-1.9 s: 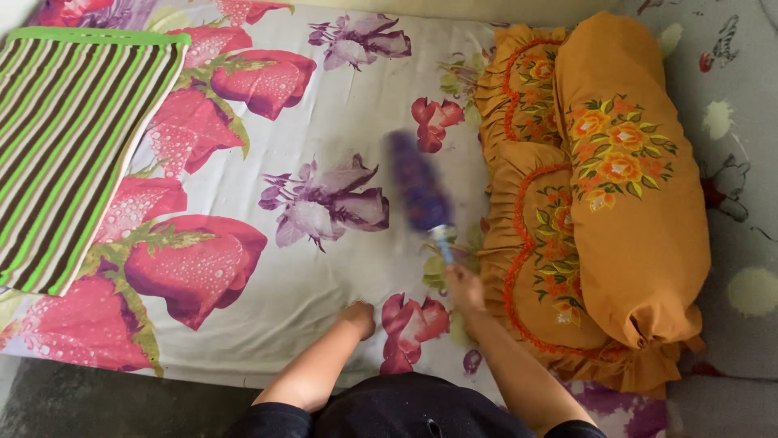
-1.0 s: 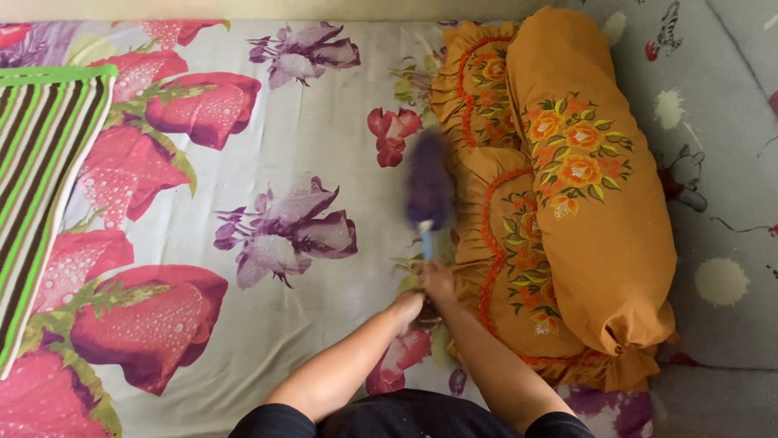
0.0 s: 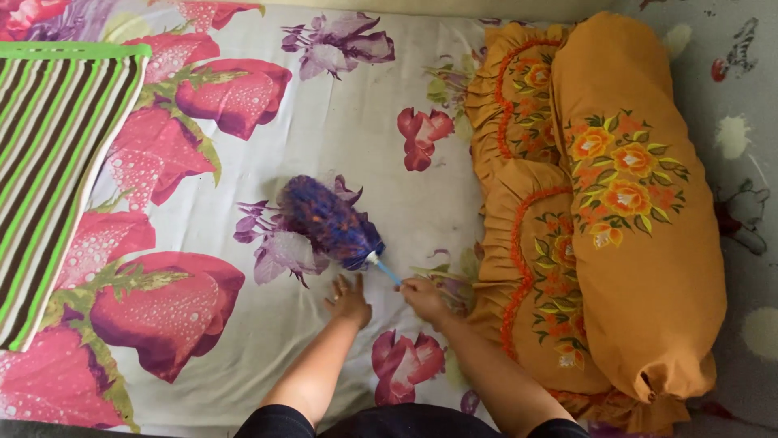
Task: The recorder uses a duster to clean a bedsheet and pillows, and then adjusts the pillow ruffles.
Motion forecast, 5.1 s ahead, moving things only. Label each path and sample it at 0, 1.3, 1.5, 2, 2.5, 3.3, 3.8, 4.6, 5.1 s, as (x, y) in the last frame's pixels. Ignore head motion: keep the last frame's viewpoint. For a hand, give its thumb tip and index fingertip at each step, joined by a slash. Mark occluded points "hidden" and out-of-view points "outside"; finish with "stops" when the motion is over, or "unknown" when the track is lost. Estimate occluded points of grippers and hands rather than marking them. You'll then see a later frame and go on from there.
blue and orange fluffy duster: (340, 231) (418, 123) (371, 141) (411, 92) (383, 137) (427, 217) (347, 307) (337, 354) (397, 312)
left hand: (369, 307)/(358, 274) (388, 278)/(366, 232) (388, 279)/(367, 232) (386, 278)/(365, 233) (385, 280)/(365, 234) (369, 332)/(363, 287) (353, 377)/(354, 333) (372, 420)/(361, 395) (380, 396)/(375, 361)
right hand: (404, 287)/(399, 288) (439, 189)/(439, 192) (424, 194)/(419, 196) (418, 154)/(414, 155) (426, 208)/(417, 211) (454, 295)/(449, 300) (412, 364)/(413, 371) (416, 401)/(418, 402) (424, 392)/(420, 390)

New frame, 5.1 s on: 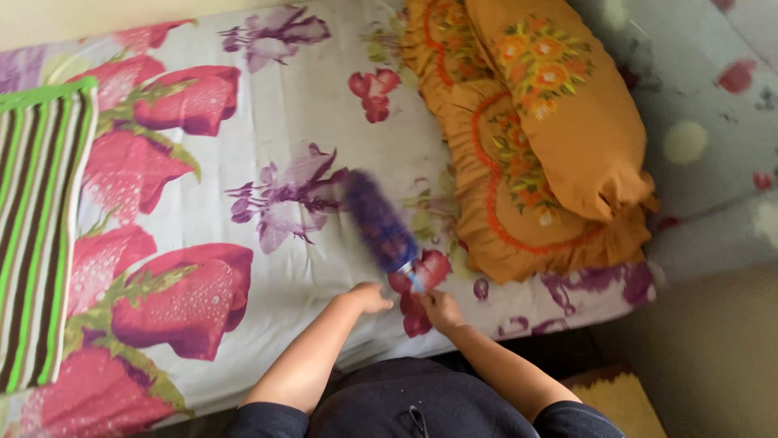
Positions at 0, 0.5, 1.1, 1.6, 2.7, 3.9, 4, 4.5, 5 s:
blue and orange fluffy duster: (384, 231) (395, 189) (390, 217) stops
orange embroidered bolster with drawstring: (556, 83) (556, 83) (517, 69) (511, 77) (508, 56) (510, 48) stops
left hand: (392, 306)/(380, 285) (423, 276)/(405, 240) (538, 200)/(529, 196) (580, 216)/(577, 192) (551, 171)/(551, 171) (563, 179)/(560, 166) (562, 178)/(559, 166) (556, 175)/(557, 167) (565, 178)/(576, 168)
right hand: (427, 290)/(424, 293) (432, 258)/(434, 260) (585, 203)/(584, 193) (570, 214)/(579, 192) (583, 189)/(585, 181) (582, 176)/(586, 165) (579, 176)/(583, 164) (571, 174)/(578, 167) (575, 180)/(582, 176)

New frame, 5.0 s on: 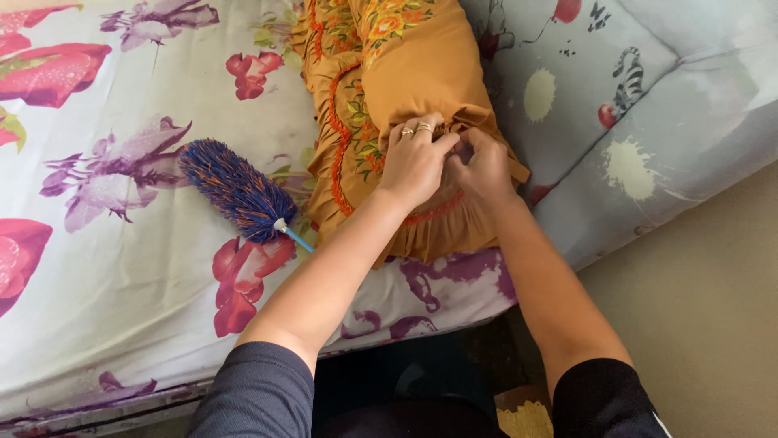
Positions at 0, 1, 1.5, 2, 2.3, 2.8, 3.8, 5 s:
left hand: (435, 147)/(449, 136) (443, 164)/(441, 141) (444, 152)/(443, 149) (435, 155)/(438, 146) (437, 155)/(440, 147) (439, 155)/(439, 151) (442, 151)/(446, 139) (439, 144)/(438, 139)
right hand: (453, 154)/(461, 149) (457, 151)/(458, 148) (465, 150)/(463, 150) (453, 160)/(452, 149) (452, 160)/(459, 153) (456, 161)/(457, 151) (450, 149)/(456, 142) (460, 139)/(458, 140)

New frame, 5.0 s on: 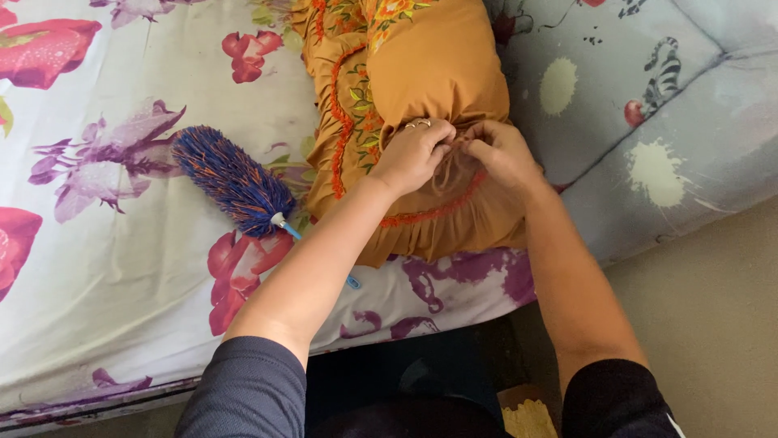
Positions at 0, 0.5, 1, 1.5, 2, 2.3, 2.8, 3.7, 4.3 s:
left hand: (448, 147)/(447, 142) (459, 161)/(455, 155) (440, 156)/(451, 134) (446, 144)/(448, 132) (437, 154)/(445, 137) (440, 154)/(444, 138) (432, 159)/(440, 153) (436, 154)/(443, 150) (440, 160)/(442, 135)
right hand: (471, 141)/(468, 142) (519, 113)/(511, 114) (511, 127)/(515, 107) (470, 177)/(469, 155) (489, 152)/(488, 156) (457, 167)/(466, 165) (518, 131)/(521, 127) (449, 172)/(463, 152) (465, 159)/(473, 149)

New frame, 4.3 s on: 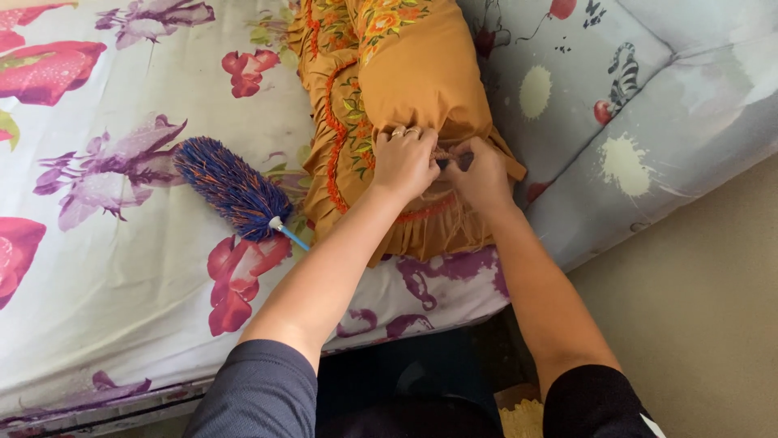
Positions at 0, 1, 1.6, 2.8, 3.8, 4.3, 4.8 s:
left hand: (427, 163)/(428, 141) (439, 154)/(437, 136) (448, 152)/(444, 123) (452, 149)/(447, 145) (442, 185)/(439, 180) (440, 202)/(444, 193) (461, 194)/(465, 205)
right hand: (450, 162)/(457, 153) (455, 141)/(457, 128) (470, 140)/(465, 118) (518, 116)/(522, 121) (473, 169)/(479, 173) (473, 174)/(467, 150) (474, 165)/(475, 160)

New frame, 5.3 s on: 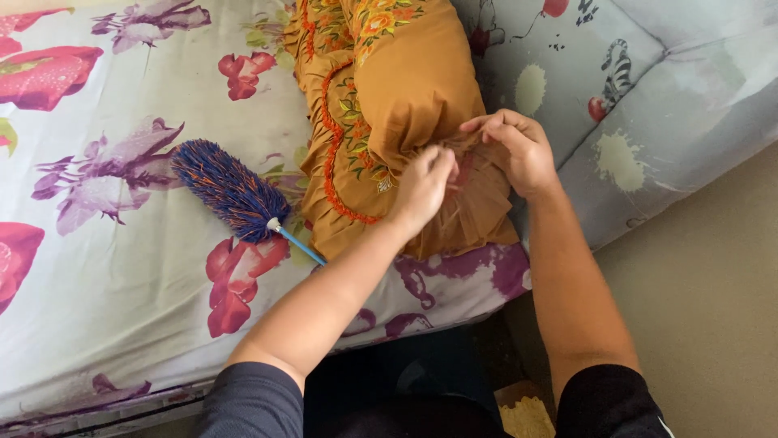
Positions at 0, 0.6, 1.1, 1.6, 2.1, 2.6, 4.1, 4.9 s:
left hand: (451, 157)/(456, 174) (439, 109)/(451, 109) (431, 130)/(436, 113) (436, 119)/(434, 121) (431, 121)/(424, 124) (440, 146)/(430, 147) (447, 145)/(446, 155) (437, 162)/(435, 148)
right hand: (493, 125)/(489, 136) (464, 115)/(450, 108) (446, 126)/(446, 122) (446, 123)/(443, 117) (455, 132)/(455, 119) (467, 132)/(461, 127) (445, 141)/(447, 133) (457, 171)/(452, 140)

